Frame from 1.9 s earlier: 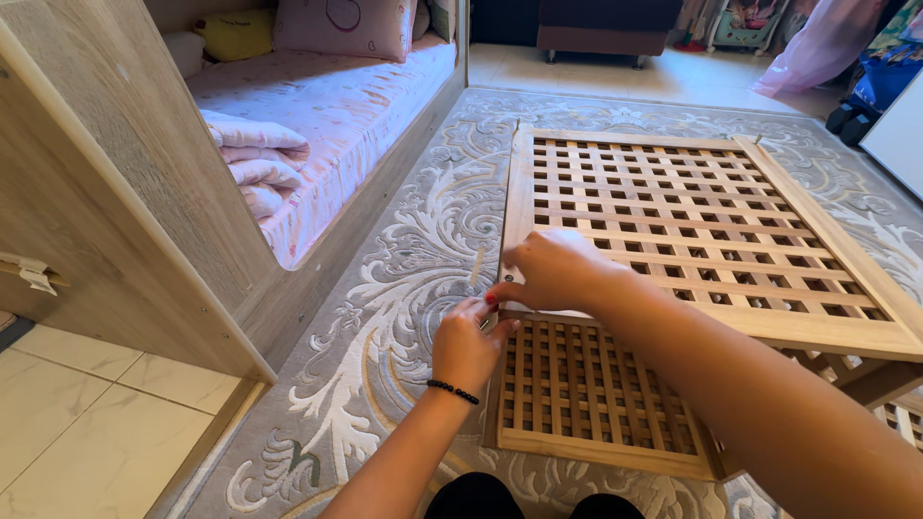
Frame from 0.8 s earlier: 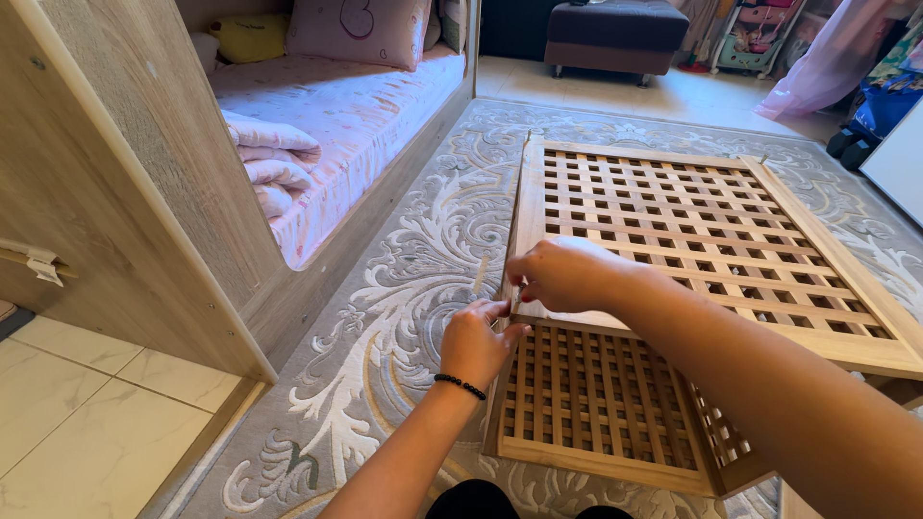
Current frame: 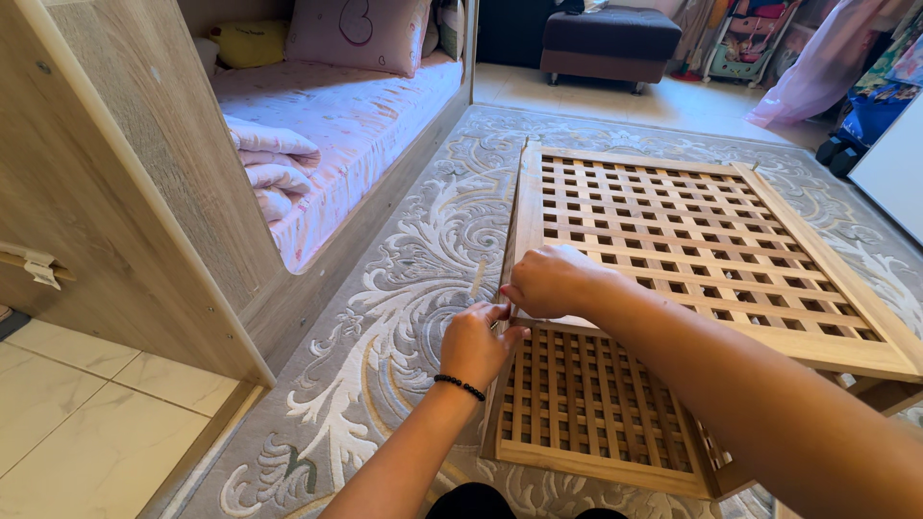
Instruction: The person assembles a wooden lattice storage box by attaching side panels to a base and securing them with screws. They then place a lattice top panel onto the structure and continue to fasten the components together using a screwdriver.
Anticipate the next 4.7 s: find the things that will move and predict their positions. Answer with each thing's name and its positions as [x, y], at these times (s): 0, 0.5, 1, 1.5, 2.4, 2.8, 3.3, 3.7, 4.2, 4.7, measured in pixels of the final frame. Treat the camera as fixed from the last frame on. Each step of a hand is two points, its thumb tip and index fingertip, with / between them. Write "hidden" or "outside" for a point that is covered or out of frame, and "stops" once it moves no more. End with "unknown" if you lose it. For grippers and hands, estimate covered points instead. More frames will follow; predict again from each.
left hand: [526, 332]/[510, 311] [527, 333]/[511, 310] [529, 332]/[510, 310] [519, 333]/[505, 316] [513, 333]/[501, 318] [515, 333]/[500, 315] [516, 328]/[503, 313] [511, 329]/[499, 312] [733, 335]/[729, 314] [874, 395]/[848, 379]
right hand: [506, 293]/[537, 299] [509, 295]/[538, 303] [512, 301]/[535, 302] [511, 324]/[520, 314] [507, 316]/[514, 300] [500, 306]/[523, 300] [502, 304]/[526, 306] [501, 308]/[522, 310] [898, 331]/[909, 319] [904, 375]/[913, 371]

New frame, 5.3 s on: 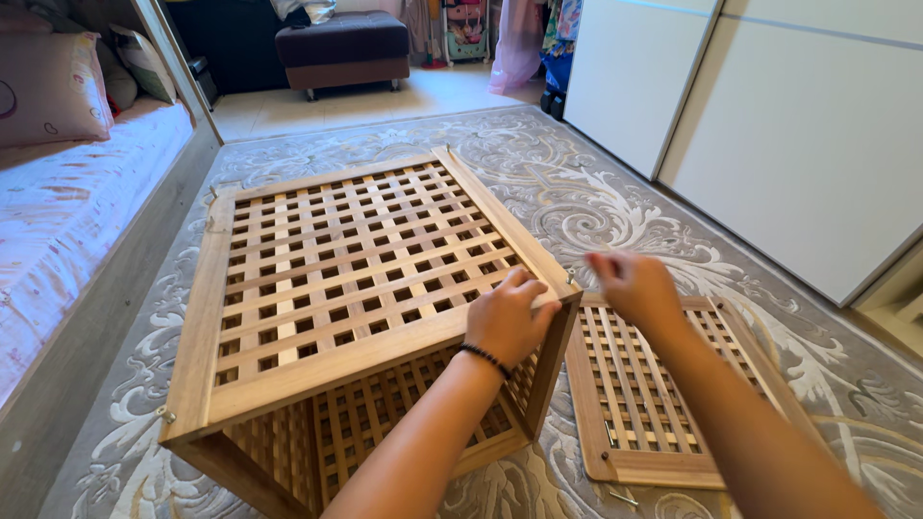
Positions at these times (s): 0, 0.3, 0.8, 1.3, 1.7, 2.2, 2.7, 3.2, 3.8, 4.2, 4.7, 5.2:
silver connector screw: [164, 414] [164, 414] [164, 414] [164, 414] [164, 414] [164, 414] [164, 414] [164, 414] [164, 414] [171, 406] [180, 397] [187, 389]
small metal Allen key: hidden hidden [614, 429] [614, 429] [614, 429] [614, 429] hidden hidden hidden [243, 365] [213, 370] [202, 373]
spare long metal screws: hidden [495, 357] [482, 444] [506, 440] [502, 433] [486, 414] [506, 412] [513, 415] hidden hidden hidden hidden
left hand: [557, 304]/[544, 292] [525, 355]/[506, 362] [483, 420]/[498, 419] [505, 433]/[512, 416] [507, 434]/[516, 431] [490, 410]/[501, 410] [505, 392]/[514, 393] [515, 403]/[524, 404] [403, 358]/[400, 364] [239, 360]/[253, 355] [221, 381]/[217, 366] [230, 380]/[230, 374]
right hand: [593, 262]/[604, 284] [574, 447]/[570, 446] [575, 460]/[572, 455] [522, 453]/[520, 451] [597, 509]/[593, 512] [617, 459]/[619, 453] [617, 438]/[614, 426] [585, 452]/[581, 439] [401, 385]/[404, 366] [242, 380]/[231, 371] [208, 368]/[215, 361] [210, 363]/[216, 366]

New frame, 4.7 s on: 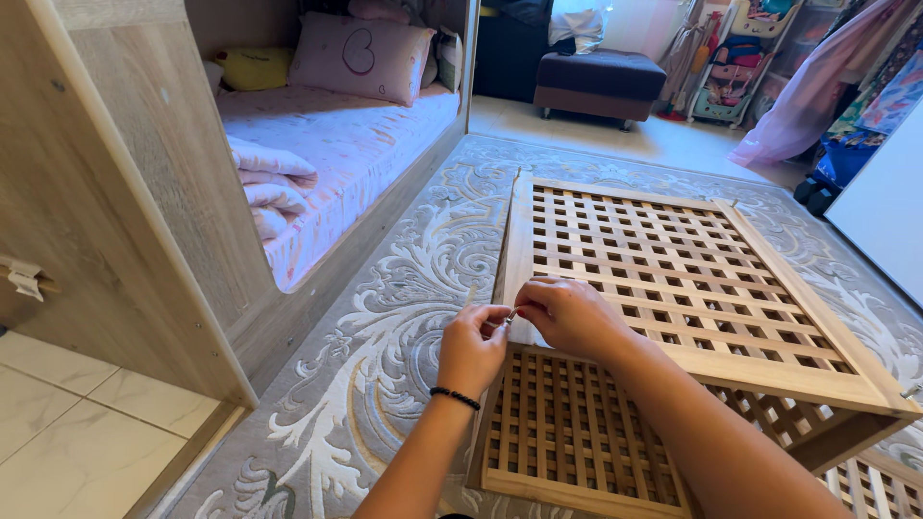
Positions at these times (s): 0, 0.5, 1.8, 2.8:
left hand: [506, 326]/[506, 312] [510, 328]/[508, 323] [512, 327]/[505, 316] [522, 340]/[507, 299]
right hand: [522, 311]/[524, 309] [522, 309]/[524, 313] [542, 351]/[515, 337] [553, 342]/[552, 342]

